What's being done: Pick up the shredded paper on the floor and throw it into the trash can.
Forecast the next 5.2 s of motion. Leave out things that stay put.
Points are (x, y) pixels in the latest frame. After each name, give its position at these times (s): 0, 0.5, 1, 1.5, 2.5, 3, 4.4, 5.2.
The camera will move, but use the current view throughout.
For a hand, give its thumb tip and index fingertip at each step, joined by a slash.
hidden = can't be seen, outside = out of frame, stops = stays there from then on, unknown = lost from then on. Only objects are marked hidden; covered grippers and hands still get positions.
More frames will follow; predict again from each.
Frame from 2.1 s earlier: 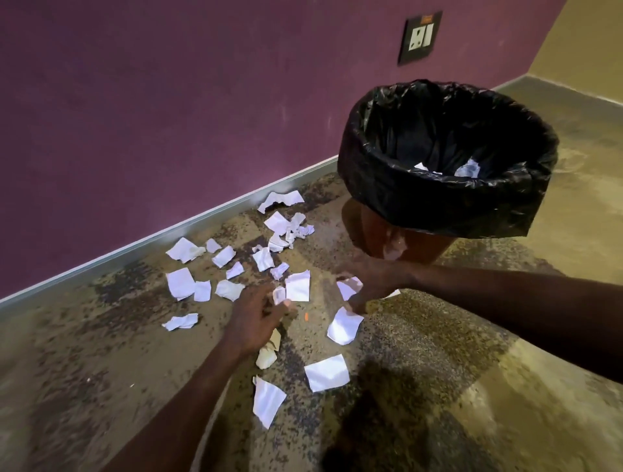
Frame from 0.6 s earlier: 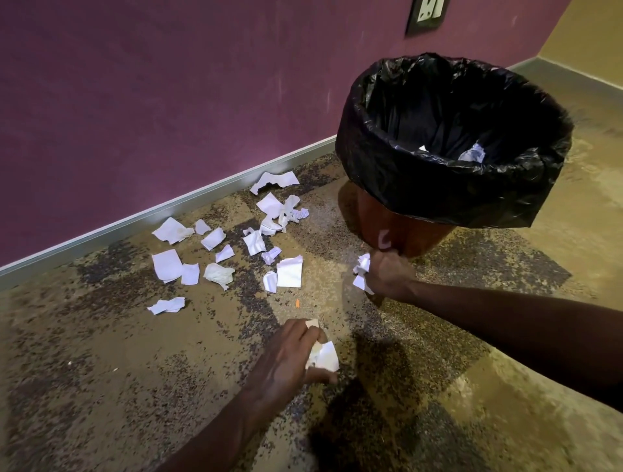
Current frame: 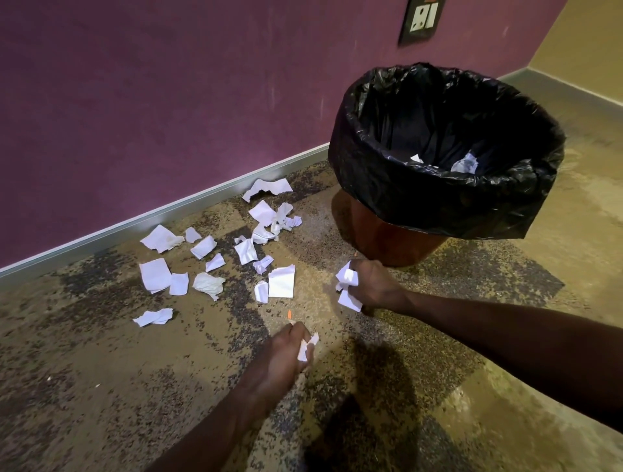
bunch of white and cream paper scraps: (308, 346) (276, 203) (401, 39) hidden hidden hidden hidden hidden
small bunch of white paper scraps: (348, 285) (306, 185) (450, 20) hidden hidden hidden hidden hidden
bunch of torn white paper pieces: (182, 261) (182, 261) (182, 261) (182, 261) (182, 261) (186, 248) (188, 162) hidden
bunch of crumpled white paper scraps: (267, 230) (267, 230) (267, 230) (267, 230) (267, 230) (251, 229) (226, 165) (450, 127)
left hand: (312, 346)/(309, 348) (283, 194)/(280, 200) outside/(433, 66) (312, 75)/(339, 102) (203, 256)/(165, 232) (213, 245)/(198, 233) (211, 147)/(219, 173) (422, 27)/(424, 62)
right hand: (348, 286)/(349, 287) (304, 209)/(311, 197) (428, 27)/(444, 26) (388, 53)/(396, 29) (257, 217)/(268, 187) (236, 214)/(249, 203) (236, 168)/(246, 174) (428, 98)/(434, 105)

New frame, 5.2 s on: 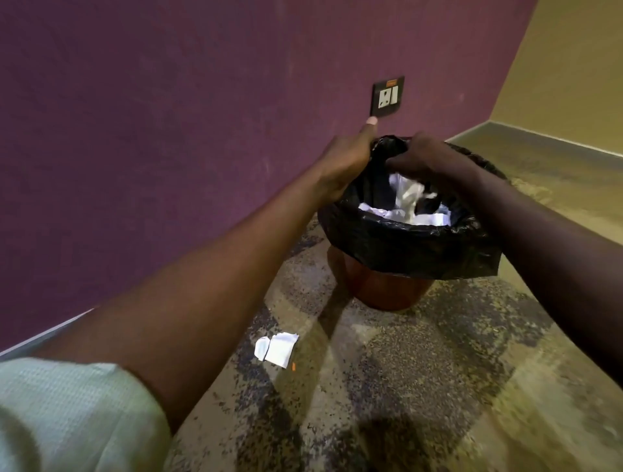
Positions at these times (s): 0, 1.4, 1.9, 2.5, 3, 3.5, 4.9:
small crumpled paper strip: hidden (185, 371) (181, 343) (176, 342) (177, 342) (191, 298) hidden
square white paper with small scrap: (278, 348) (273, 359) (273, 332) (278, 278) (274, 279) (241, 255) hidden
long torn white paper strip: (264, 249) (264, 249) (264, 249) (257, 253) (264, 256) (232, 230) hidden
left hand: (375, 121)/(383, 142) (197, 378)/(194, 366) (202, 350)/(198, 353) (193, 342)/(192, 349) (194, 342)/(192, 348) (200, 282)/(204, 289) (244, 256)/(248, 263)
right hand: (392, 167)/(399, 170) (286, 356)/(242, 356) (271, 333)/(267, 330) (263, 262)/(258, 254) (262, 259)/(267, 263) (236, 231)/(241, 237) (271, 257)/(270, 260)

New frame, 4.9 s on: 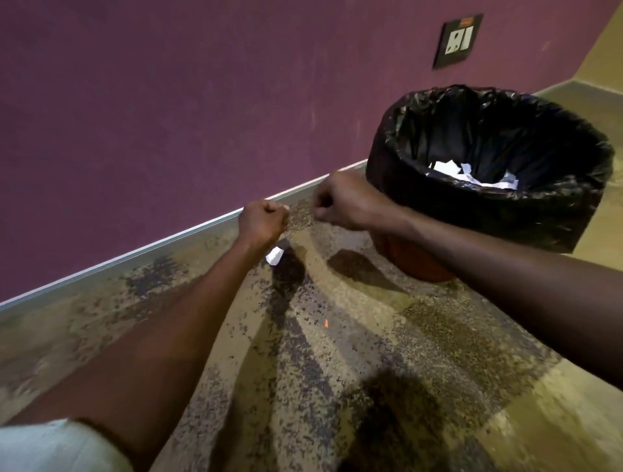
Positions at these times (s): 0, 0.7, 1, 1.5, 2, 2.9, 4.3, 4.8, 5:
tiny white paper scrap: (274, 256) (275, 253) (278, 252) (220, 256) (216, 263) (221, 263) hidden hidden hidden
tiny orange scrap: (326, 323) (326, 323) (326, 323) (326, 323) (315, 286) (391, 266) hidden hidden hidden
left hand: (287, 209)/(290, 217) (272, 255)/(257, 243) (277, 257)/(276, 249) (227, 259)/(224, 265) (223, 262)/(220, 259) (228, 259)/(228, 259) (456, 133)/(450, 145) (330, 179)/(330, 176) (313, 239)/(311, 233)
right hand: (316, 211)/(315, 214) (319, 322)/(336, 320) (330, 315)/(335, 320) (349, 283)/(348, 278) (315, 291)/(325, 298) (382, 259)/(380, 271) (474, 111)/(474, 118) (386, 259)/(386, 271) (395, 271)/(395, 282)

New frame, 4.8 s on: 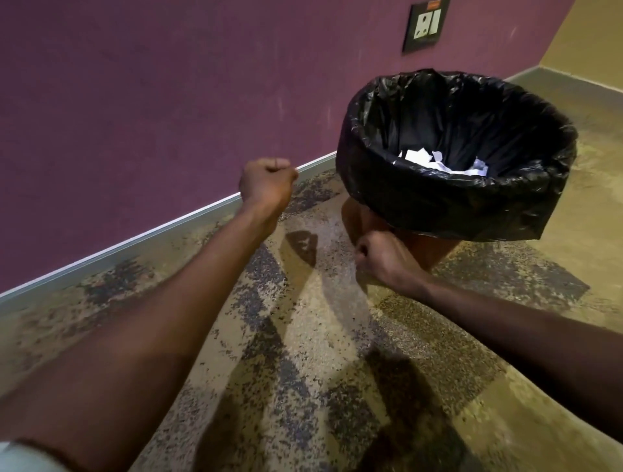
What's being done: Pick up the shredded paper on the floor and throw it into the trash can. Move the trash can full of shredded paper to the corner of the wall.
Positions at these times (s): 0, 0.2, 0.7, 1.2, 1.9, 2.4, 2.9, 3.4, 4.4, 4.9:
trash can with black liner: (453, 164) (453, 164) (453, 164) (453, 164) (453, 164) (437, 169) (432, 157) (493, 111) outside outside
left hand: (295, 171)/(296, 167) (283, 235)/(281, 229) (282, 296)/(268, 275) (292, 294)/(272, 282) (318, 100)/(331, 112) (358, 104)/(352, 128) (353, 110)/(353, 128) (406, 66)/(412, 74) outside outside
right hand: (359, 253)/(360, 265) (370, 264)/(370, 275) (374, 254)/(370, 267) (359, 259)/(365, 264) (450, 98)/(445, 111) (546, 120)/(569, 128) (560, 136)/(557, 147) outside outside outside

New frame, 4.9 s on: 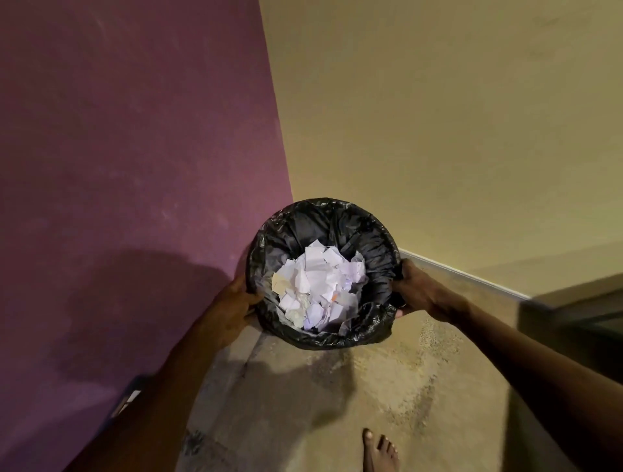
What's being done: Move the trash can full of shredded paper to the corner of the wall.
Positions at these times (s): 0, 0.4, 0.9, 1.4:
trash can with black liner: (324, 272) (320, 233) (314, 224) (313, 218)
left hand: (261, 300)/(265, 274) (278, 260)/(277, 246) (277, 250)/(275, 241) (276, 221)/(264, 215)
right hand: (384, 283)/(379, 278) (363, 235)/(370, 231) (355, 225)/(359, 218) (348, 212)/(363, 190)

